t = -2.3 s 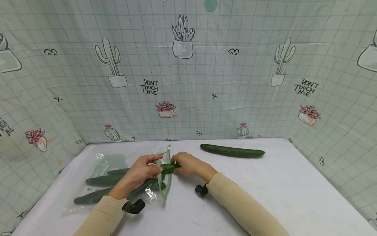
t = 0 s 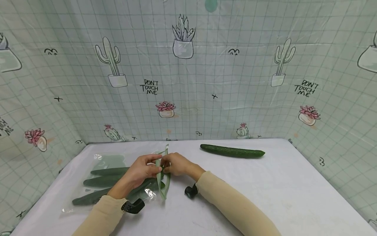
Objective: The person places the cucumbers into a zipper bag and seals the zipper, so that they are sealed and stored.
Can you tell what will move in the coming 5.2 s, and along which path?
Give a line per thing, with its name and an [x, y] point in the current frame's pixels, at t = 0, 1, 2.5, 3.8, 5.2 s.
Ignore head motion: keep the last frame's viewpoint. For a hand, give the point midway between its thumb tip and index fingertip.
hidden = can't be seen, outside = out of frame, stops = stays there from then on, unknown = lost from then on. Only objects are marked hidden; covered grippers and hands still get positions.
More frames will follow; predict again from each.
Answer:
long dark green cucumber: [233, 152] [233, 152] [232, 153] [200, 156] [169, 159]
left hand: [164, 161] [162, 161] [145, 158] [151, 161] [159, 162]
right hand: [165, 168] [200, 161] [240, 153] [212, 156] [185, 157]

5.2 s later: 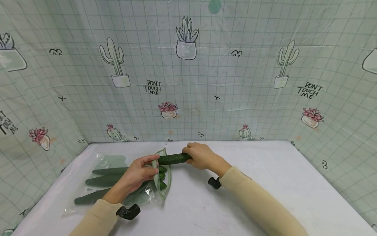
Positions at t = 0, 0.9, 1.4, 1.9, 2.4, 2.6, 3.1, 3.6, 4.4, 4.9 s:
long dark green cucumber: [171, 159] [163, 162] [164, 162] [160, 162] [149, 161] [146, 162] [147, 162] [147, 162] [135, 163] [129, 163]
right hand: [186, 158] [178, 160] [190, 161] [185, 159] [173, 159] [172, 160] [179, 160] [177, 159] [165, 160] [161, 164]

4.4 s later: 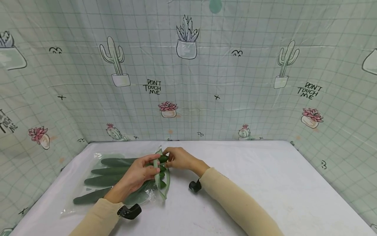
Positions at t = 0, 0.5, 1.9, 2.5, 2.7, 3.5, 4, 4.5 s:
long dark green cucumber: [135, 162] [129, 162] stops
left hand: [162, 161] [161, 160] [158, 156] [160, 142] [161, 140] [167, 141] [167, 144] [167, 145]
right hand: [165, 160] [161, 164] [172, 152] [168, 147] [169, 147] [169, 148] [168, 148] [170, 152]

